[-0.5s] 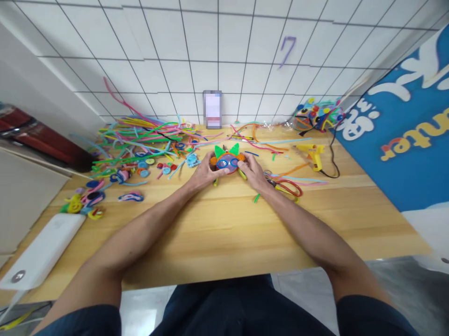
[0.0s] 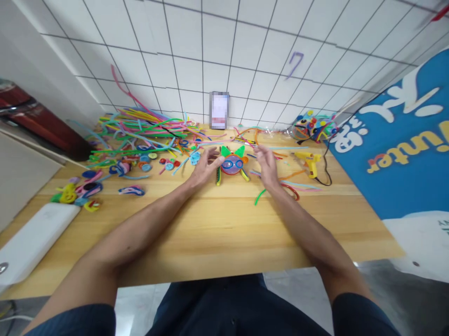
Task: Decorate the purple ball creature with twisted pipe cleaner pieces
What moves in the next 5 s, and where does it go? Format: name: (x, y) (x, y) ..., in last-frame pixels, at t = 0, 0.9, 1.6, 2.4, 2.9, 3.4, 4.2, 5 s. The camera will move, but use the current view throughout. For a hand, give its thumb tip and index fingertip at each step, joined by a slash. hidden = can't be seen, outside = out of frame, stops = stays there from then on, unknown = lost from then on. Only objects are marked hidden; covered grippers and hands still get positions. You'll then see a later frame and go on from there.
left hand: (223, 157)/(218, 148) (265, 235)/(265, 214) (263, 234)/(267, 205) (264, 222)/(268, 193) (210, 150)/(214, 148) (231, 162)/(224, 154) stops
right hand: (259, 152)/(258, 147) (238, 223)/(232, 220) (247, 217)/(254, 224) unknown

